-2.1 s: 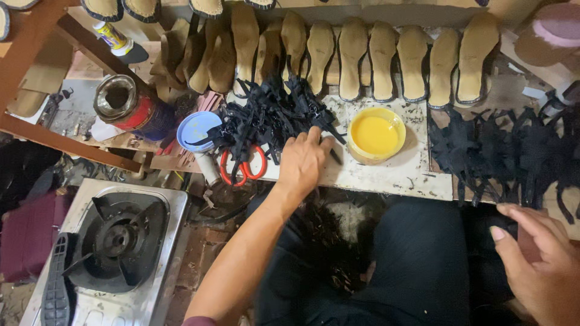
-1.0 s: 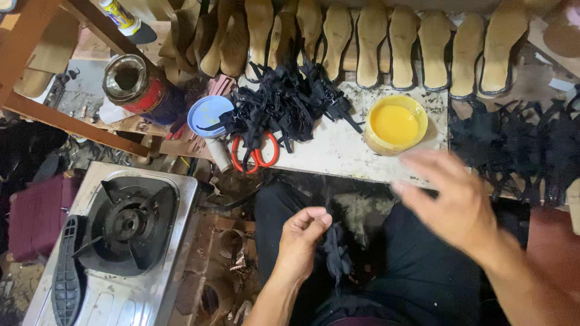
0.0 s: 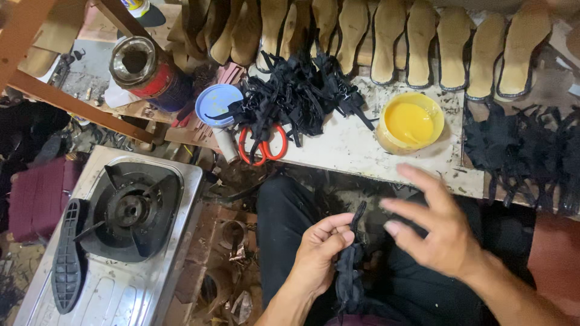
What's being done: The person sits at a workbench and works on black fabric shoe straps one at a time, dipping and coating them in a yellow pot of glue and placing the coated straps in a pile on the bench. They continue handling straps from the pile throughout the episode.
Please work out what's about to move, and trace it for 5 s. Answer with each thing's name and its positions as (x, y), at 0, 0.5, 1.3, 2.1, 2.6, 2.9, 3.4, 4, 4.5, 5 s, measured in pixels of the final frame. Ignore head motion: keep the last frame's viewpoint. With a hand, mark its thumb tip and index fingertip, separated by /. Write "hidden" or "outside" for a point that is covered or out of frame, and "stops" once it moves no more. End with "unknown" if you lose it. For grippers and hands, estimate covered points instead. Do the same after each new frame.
black fabric shoe strap: (350, 274) (362, 283) (351, 288) (361, 223) (338, 197) (343, 197) (341, 196) (334, 193) (394, 236) outside
left hand: (349, 235)/(355, 218) (360, 246)/(368, 224) (354, 254)/(365, 225) (358, 241)/(356, 243) (341, 216)/(339, 222) (344, 213)/(345, 215) (343, 212)/(351, 211) (340, 211)/(347, 208) (380, 257)/(384, 254) (366, 232)/(365, 228)
right hand: (395, 225)/(391, 206) (387, 235)/(370, 226) (391, 223)/(380, 207) (380, 216)/(386, 178) (397, 183)/(405, 172) (373, 251)/(360, 231) (384, 250)/(367, 239) (390, 250)/(377, 242) (416, 244)/(452, 195) outside

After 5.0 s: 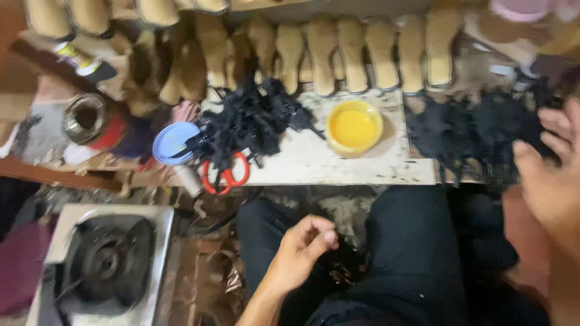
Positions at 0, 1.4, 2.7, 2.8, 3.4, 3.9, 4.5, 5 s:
black fabric shoe strap: hidden (298, 232) (320, 268) (321, 268) (331, 271) (320, 276) stops
left hand: (332, 232)/(332, 229) (292, 217)/(284, 218) (319, 238)/(320, 227) (318, 238)/(322, 226) (328, 241)/(330, 218) (321, 247)/(330, 220) (325, 246)/(329, 220) (319, 243)/(323, 216)
right hand: (516, 145)/(559, 111) (380, 225)/(378, 192) (352, 159)/(365, 144) (353, 170)/(363, 161) (348, 231)/(328, 220) (353, 220)/(333, 209) (342, 233)/(323, 225) (347, 222)/(335, 200)

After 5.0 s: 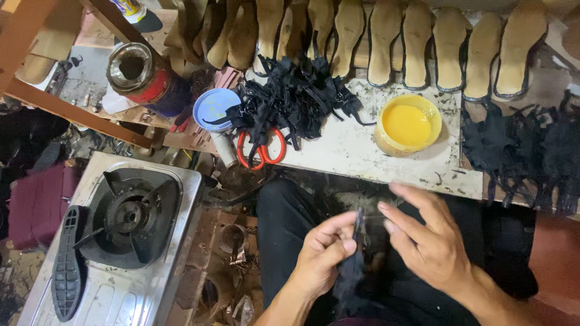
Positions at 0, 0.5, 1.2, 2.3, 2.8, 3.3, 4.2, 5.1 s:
black fabric shoe strap: (351, 279) (371, 233) (342, 212) (335, 191) (336, 193) (471, 206) hidden hidden
black fabric shoe strap: hidden hidden hidden hidden hidden hidden (347, 110) (369, 249)
left hand: (352, 243)/(358, 216) (369, 256)/(370, 253) (348, 230)/(348, 233) (345, 216)/(350, 214) (346, 216)/(350, 214) (372, 257)/(373, 249) (351, 141)/(356, 130) (358, 219)/(359, 214)
right hand: (387, 228)/(381, 204) (376, 233)/(393, 181) (396, 160)/(409, 133) (379, 255)/(365, 245) (386, 242)/(384, 228) (470, 225)/(520, 187) (496, 250)/(507, 237) (406, 249)/(414, 202)

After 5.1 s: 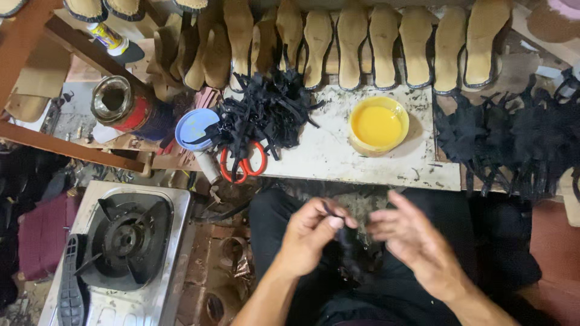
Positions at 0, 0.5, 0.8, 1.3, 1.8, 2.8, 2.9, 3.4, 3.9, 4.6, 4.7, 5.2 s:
black fabric shoe strap: (351, 246) (364, 247) (359, 272) (348, 282) (342, 279) (337, 277) (336, 279) (337, 278) (353, 229) (345, 218) (341, 218) (327, 204)
left hand: (338, 218)/(338, 213) (352, 231)/(355, 221) (359, 246)/(364, 244) (352, 258)/(351, 255) (343, 249)/(345, 242) (340, 246)/(347, 224) (339, 250)/(347, 225) (337, 245)/(338, 216) (340, 241)/(342, 225) (348, 249)/(349, 254) (343, 247)/(345, 252) (331, 233)/(335, 236)
right hand: (389, 243)/(393, 196) (363, 252)/(375, 205) (368, 241)/(373, 197) (383, 216)/(387, 185) (369, 160)/(381, 125) (366, 236)/(345, 225) (367, 233)/(347, 222) (364, 228)/(354, 206) (354, 234)/(365, 184) (359, 200)/(364, 165) (369, 177)/(377, 148) (371, 182)/(377, 171)

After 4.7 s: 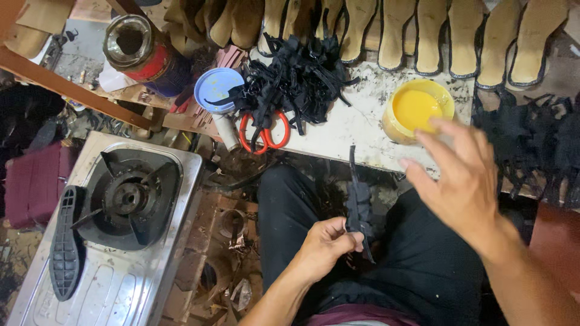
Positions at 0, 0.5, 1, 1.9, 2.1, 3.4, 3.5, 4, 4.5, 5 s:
black fabric shoe strap: (360, 206) (347, 191) (353, 187) (374, 209) (375, 212) (371, 225) (371, 225) (369, 234) (375, 235) (519, 220)
left hand: (359, 237)/(361, 241) (349, 220)/(352, 224) (354, 212)/(358, 214) (363, 221)/(363, 220) (361, 222)/(361, 223) (358, 227)/(363, 222) (355, 226)/(362, 218) (361, 231)/(359, 222) (361, 243)/(363, 236) (349, 245)/(349, 227)
right hand: (403, 169)/(417, 140) (404, 174)/(413, 165) (382, 246)/(364, 231) (379, 216)/(390, 175) (380, 217)/(392, 179) (385, 229)/(393, 188) (384, 230)/(389, 189) (384, 236)/(388, 195) (393, 243)/(395, 218) (515, 232)/(578, 203)

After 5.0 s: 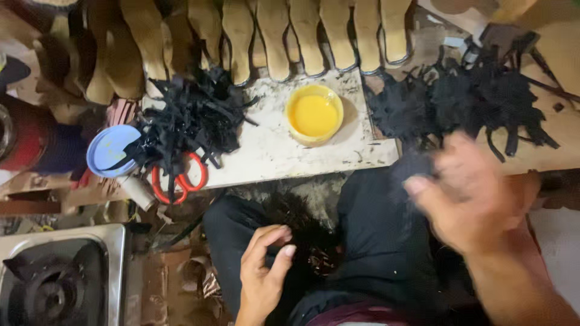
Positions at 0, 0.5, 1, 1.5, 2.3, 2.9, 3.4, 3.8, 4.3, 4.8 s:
black fabric shoe strap: (417, 172) (488, 91) hidden hidden hidden hidden hidden hidden hidden hidden
black fabric shoe strap: hidden hidden hidden (200, 89) (322, 213) (309, 239) (300, 261) (299, 260) (306, 264) (304, 278)
left hand: (292, 247)/(287, 231) (285, 223)/(283, 209) (222, 111)/(223, 90) (188, 77)/(184, 68) (325, 256)/(323, 242) (293, 224)/(295, 223) (290, 232)/(290, 223) (289, 229)/(292, 214) (296, 234)/(300, 215) (296, 247)/(301, 216)
right hand: (418, 183)/(452, 142) (485, 130)/(502, 106) (399, 203)/(399, 178) (388, 209)/(385, 183) (332, 215)/(344, 157) (314, 237)/(307, 185) (311, 146)/(314, 112) (318, 207)/(310, 186) (317, 222)/(295, 216) (320, 209)/(301, 199)

